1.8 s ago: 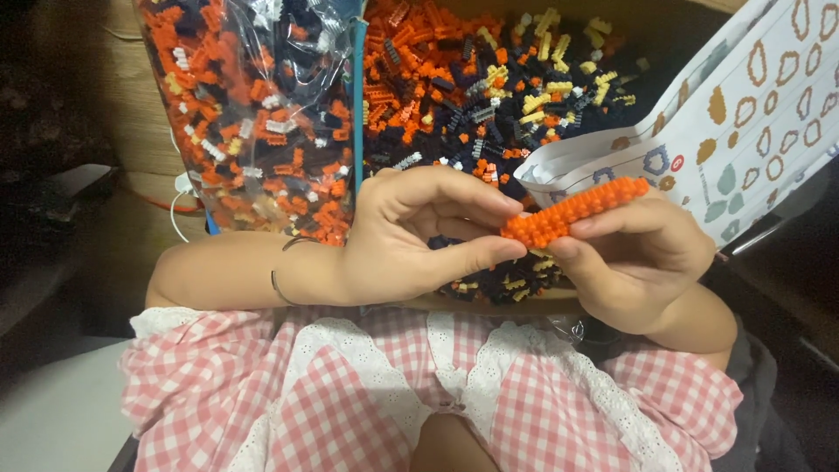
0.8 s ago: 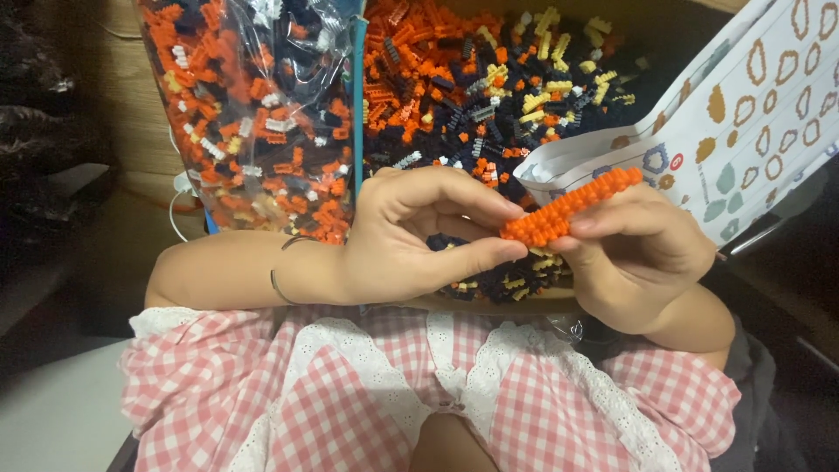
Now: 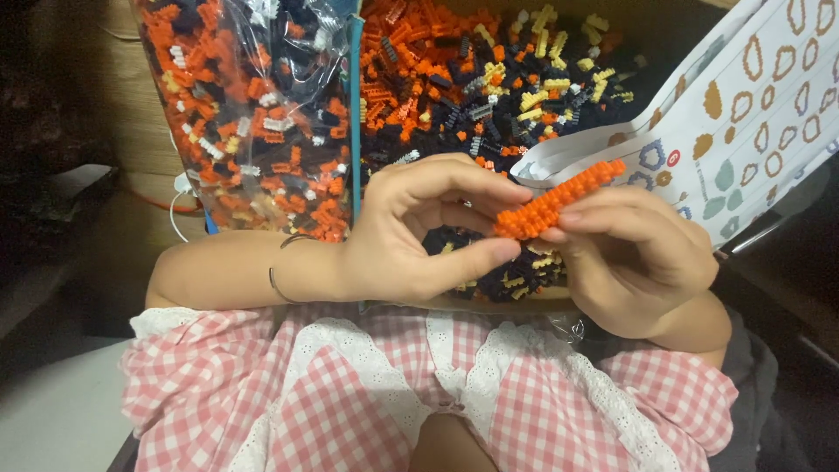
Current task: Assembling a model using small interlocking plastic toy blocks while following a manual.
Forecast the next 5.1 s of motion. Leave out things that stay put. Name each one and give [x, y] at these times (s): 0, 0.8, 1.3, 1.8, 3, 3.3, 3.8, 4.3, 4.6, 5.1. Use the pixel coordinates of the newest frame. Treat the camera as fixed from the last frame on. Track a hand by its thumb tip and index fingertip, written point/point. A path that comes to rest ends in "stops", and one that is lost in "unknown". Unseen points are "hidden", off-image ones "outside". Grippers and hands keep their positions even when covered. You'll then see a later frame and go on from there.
flat orange block assembly: [557, 201] [547, 203] [551, 216] [429, 16] [442, 3] [553, 121] [559, 178] [555, 178] [542, 182] [530, 190]
small orange brick: hidden hidden hidden hidden [478, 130] [605, 163] [582, 195] [570, 190] [558, 188] [545, 187]
left hand: [508, 254]/[519, 197] [511, 244]/[524, 200] [504, 242]/[519, 200] [425, 58]/[413, 5] [422, 66]/outside [511, 178]/[501, 129] [520, 226]/[504, 196] [519, 235]/[496, 215] [518, 215]/[535, 164] [519, 215]/[523, 193]
right hand: [559, 229]/[572, 215] [547, 233]/[632, 194] [524, 227]/[534, 213] [500, 159]/[492, 141] [474, 146]/[471, 127] [604, 178]/[619, 141] [580, 214]/[602, 182] [567, 210]/[600, 183] [555, 209]/[585, 189] [550, 205]/[561, 190]

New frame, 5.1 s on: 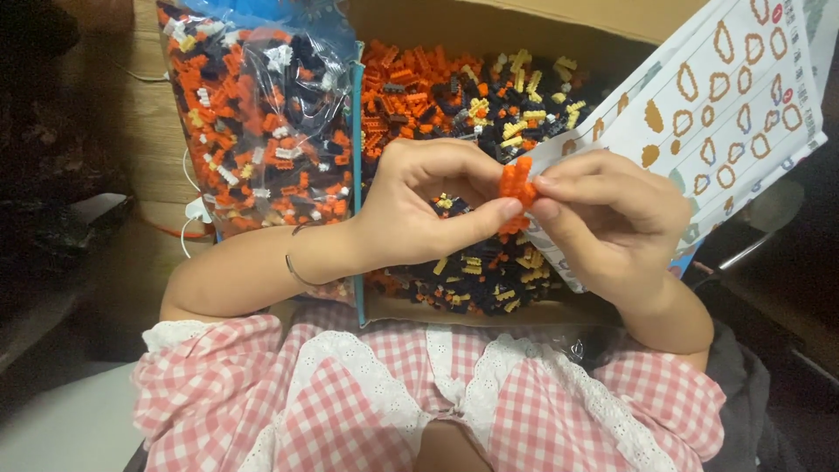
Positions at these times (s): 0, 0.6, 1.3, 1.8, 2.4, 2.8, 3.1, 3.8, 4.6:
right hand: [534, 208]/[542, 192] [550, 207]/[548, 177] [548, 206]/[551, 174] [539, 210]/[550, 182] [542, 211]/[553, 185] [543, 209]/[552, 181] [543, 209]/[552, 183] [541, 212]/[551, 184] [534, 217]/[549, 189]

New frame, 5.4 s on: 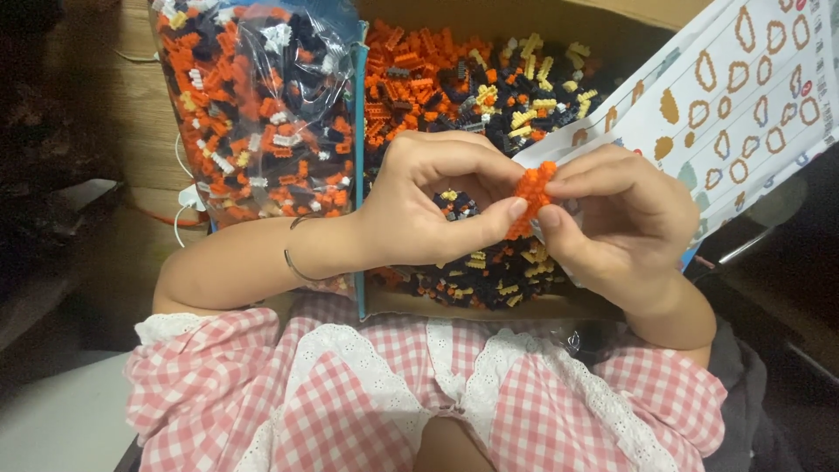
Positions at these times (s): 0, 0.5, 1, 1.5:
flat orange block assembly: [530, 198] [523, 195] [526, 188] [455, 103]
left hand: [515, 213]/[528, 189] [518, 224]/[531, 187] [525, 219]/[523, 195] [470, 132]/[461, 84]
right hand: [540, 213]/[561, 191] [533, 218]/[555, 192] [538, 209]/[580, 171] [534, 192]/[534, 171]

